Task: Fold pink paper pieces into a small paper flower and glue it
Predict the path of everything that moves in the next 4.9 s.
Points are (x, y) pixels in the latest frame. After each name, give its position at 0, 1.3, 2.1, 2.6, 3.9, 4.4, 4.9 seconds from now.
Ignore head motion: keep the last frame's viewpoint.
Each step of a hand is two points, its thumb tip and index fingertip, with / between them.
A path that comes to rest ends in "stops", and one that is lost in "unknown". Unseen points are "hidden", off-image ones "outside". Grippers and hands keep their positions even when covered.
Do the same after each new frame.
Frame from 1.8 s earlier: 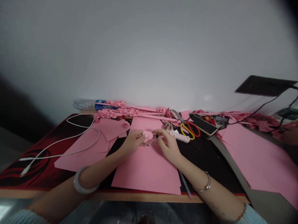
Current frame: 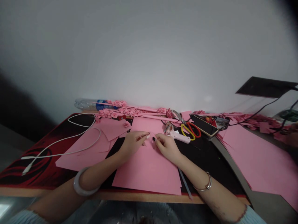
left hand: (148, 137)/(151, 135) (149, 139)/(151, 144) (146, 137)/(147, 133) (148, 134)/(150, 134) (152, 139)/(150, 145) (152, 139)/(148, 145) (153, 140)/(148, 144)

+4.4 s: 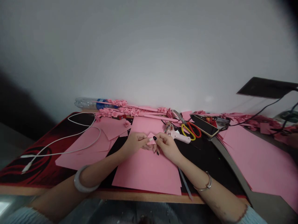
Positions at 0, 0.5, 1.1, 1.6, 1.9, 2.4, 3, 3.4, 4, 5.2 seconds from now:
left hand: (153, 139)/(149, 145) (154, 140)/(148, 144) (153, 139)/(149, 144) (154, 138)/(153, 143) (152, 136)/(152, 141) (153, 137)/(152, 142) (154, 138)/(153, 143) (156, 143)/(154, 144) (155, 143)/(154, 145) (155, 140)/(154, 141)
right hand: (154, 137)/(156, 143) (155, 137)/(156, 143) (155, 137)/(156, 143) (154, 138)/(154, 141) (152, 143)/(154, 134) (153, 143)/(154, 140) (156, 138)/(157, 140) (157, 138)/(158, 141) (156, 138)/(158, 142) (155, 137)/(158, 144)

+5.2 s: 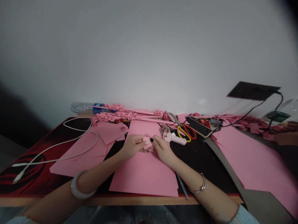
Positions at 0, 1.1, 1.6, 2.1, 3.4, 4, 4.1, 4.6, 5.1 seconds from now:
left hand: (151, 143)/(151, 143) (150, 140)/(150, 140) (150, 140)/(150, 142) (150, 140)/(148, 142) (149, 140)/(148, 139) (149, 141)/(148, 138) (149, 141)/(149, 138) (151, 143)/(150, 144) (152, 144)/(150, 145)
right hand: (152, 140)/(154, 147) (153, 141)/(153, 142) (152, 141)/(153, 142) (152, 141)/(156, 145) (155, 138)/(155, 141) (153, 143)/(157, 148) stops

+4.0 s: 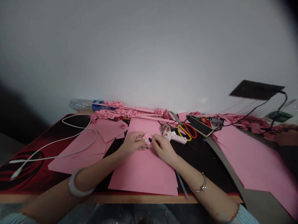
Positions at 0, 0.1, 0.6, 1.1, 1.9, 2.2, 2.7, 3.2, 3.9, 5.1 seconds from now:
left hand: (149, 139)/(148, 137) (149, 139)/(149, 136) (151, 141)/(150, 142) (152, 143)/(150, 144) (151, 139)/(149, 142) (148, 135)/(149, 137) (146, 136)/(147, 136) (149, 140)/(149, 133) (150, 139)/(149, 137) (150, 142)/(148, 137)
right hand: (153, 141)/(157, 146) (153, 141)/(157, 146) (154, 139)/(155, 144) (153, 140)/(155, 145) (154, 137)/(155, 141) (155, 137)/(157, 142) (151, 141)/(151, 140) (150, 142)/(152, 140) (154, 139)/(155, 142) (151, 140)/(155, 145)

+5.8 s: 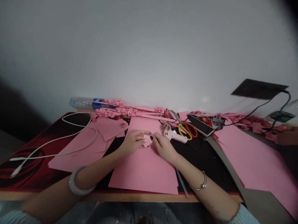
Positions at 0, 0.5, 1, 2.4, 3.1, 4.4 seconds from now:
left hand: (149, 140)/(151, 133) (151, 141)/(152, 140) (151, 137)/(150, 139) (150, 138)/(151, 139) (151, 139)/(151, 140) (149, 140)/(149, 139)
right hand: (154, 138)/(156, 144) (156, 136)/(157, 141) (153, 138)/(153, 137) (157, 136)/(156, 137) (154, 137)/(155, 140) (151, 141)/(151, 143)

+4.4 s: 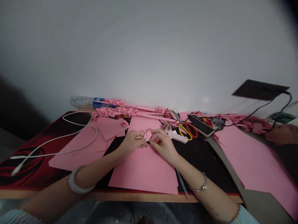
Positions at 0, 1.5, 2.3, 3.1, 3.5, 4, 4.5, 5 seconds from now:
small folded pink paper piece: (148, 135) (150, 136) (150, 142) (147, 139) (147, 140) (149, 145) (148, 141) (149, 140)
left hand: (149, 140)/(149, 139) (153, 141)/(152, 137) (153, 145)/(151, 145) (151, 142)/(150, 144) (151, 144)/(151, 145) (154, 146)/(154, 148) (151, 141)/(151, 145) (152, 141)/(153, 143)
right hand: (151, 141)/(151, 142) (157, 135)/(158, 140) (155, 137)/(156, 141) (154, 139)/(151, 137) (152, 141)/(150, 139) (152, 141)/(152, 144) (156, 137)/(148, 141) (157, 136)/(150, 139)

